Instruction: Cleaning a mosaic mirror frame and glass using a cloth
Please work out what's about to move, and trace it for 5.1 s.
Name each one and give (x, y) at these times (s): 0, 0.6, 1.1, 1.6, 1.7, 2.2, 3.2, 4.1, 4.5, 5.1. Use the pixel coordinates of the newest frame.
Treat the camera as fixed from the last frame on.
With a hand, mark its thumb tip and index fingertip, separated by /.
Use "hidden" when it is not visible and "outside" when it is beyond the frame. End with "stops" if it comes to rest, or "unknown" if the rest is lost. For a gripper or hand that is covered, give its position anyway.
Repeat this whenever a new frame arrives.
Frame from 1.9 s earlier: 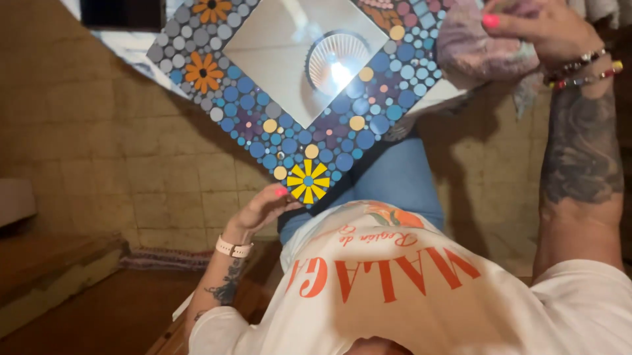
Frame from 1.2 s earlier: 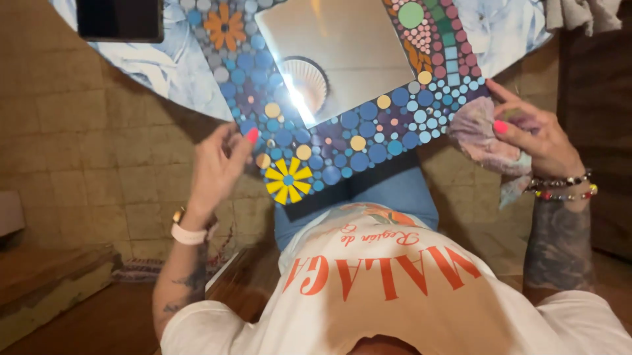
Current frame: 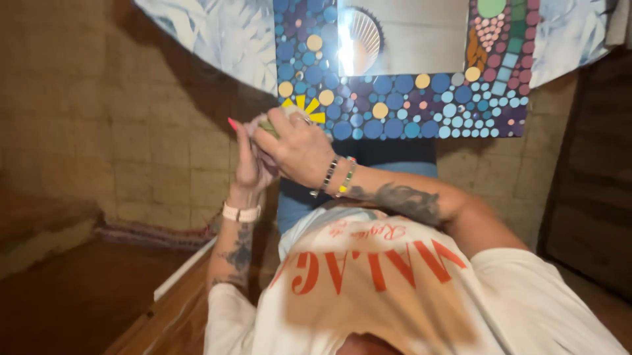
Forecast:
pale pink cleaning cloth: (269, 128) (356, 94) (495, 95) (261, 88) (318, 69) (278, 63) (411, 117) (435, 96) (431, 69) (422, 102)
left hand: (230, 127)/(286, 118) (226, 153)/(267, 123) (248, 143)/(271, 115) (266, 157)/(272, 115) (268, 158)/(267, 110) (290, 162)/(266, 113) (309, 165)/(261, 118) (278, 139)/(238, 100) stops
right hand: (265, 147)/(262, 132) (357, 120)/(340, 94) (479, 107)/(491, 84) (261, 104)/(250, 92) (346, 91)/(325, 74) (285, 80)/(269, 65) (417, 125)/(409, 117) (439, 96)/(431, 83) (437, 71)/(429, 58) (434, 88)/(420, 83)

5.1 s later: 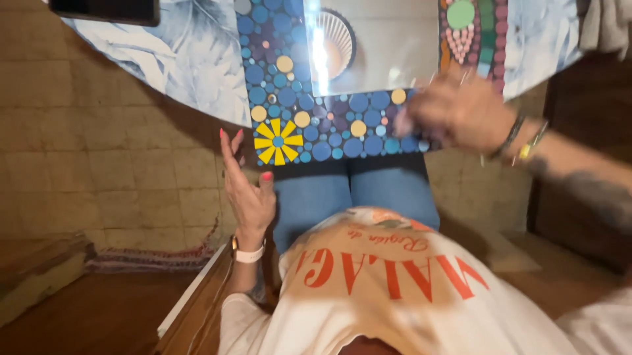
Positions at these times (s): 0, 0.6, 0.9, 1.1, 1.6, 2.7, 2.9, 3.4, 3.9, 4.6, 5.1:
pale pink cleaning cloth: (410, 120) (319, 124) (273, 129) (404, 134) (277, 161) (271, 161) (270, 161) (257, 133) (246, 134) (282, 111) (273, 134)
left hand: (267, 176)/(221, 134) (292, 179)/(251, 147) (291, 183)/(255, 147) (287, 183)/(252, 147) (281, 181)/(267, 145) (258, 189)/(244, 164) (250, 177)/(238, 153) (322, 202)/(322, 167) (305, 209)/(307, 162) (322, 208)/(324, 170) (270, 211)/(281, 139)
right hand: (420, 106)/(407, 101) (321, 136)/(315, 127) (282, 134)/(270, 128) (415, 139)/(407, 130) (285, 179)/(282, 161) unknown

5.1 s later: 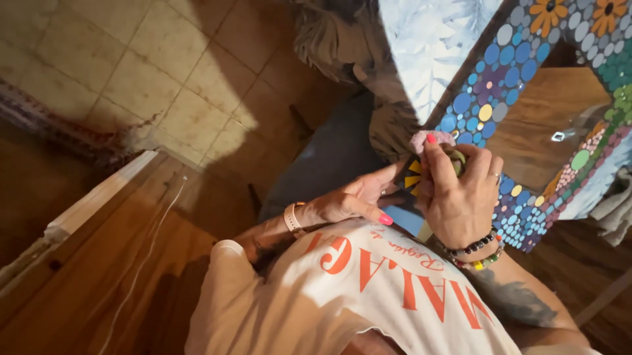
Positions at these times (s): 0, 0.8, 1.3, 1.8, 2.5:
pale pink cleaning cloth: (434, 153) (527, 242) (409, 172) (507, 211) (536, 216)
left hand: (391, 224)/(421, 154) (392, 214)/(417, 154) (378, 196)/(405, 137) (407, 155)/(425, 98) (471, 163)/(483, 112)
right hand: (433, 165)/(432, 142) (521, 249)/(535, 231) (405, 183)/(403, 171) (488, 222)/(508, 209) (511, 230)/(538, 212)

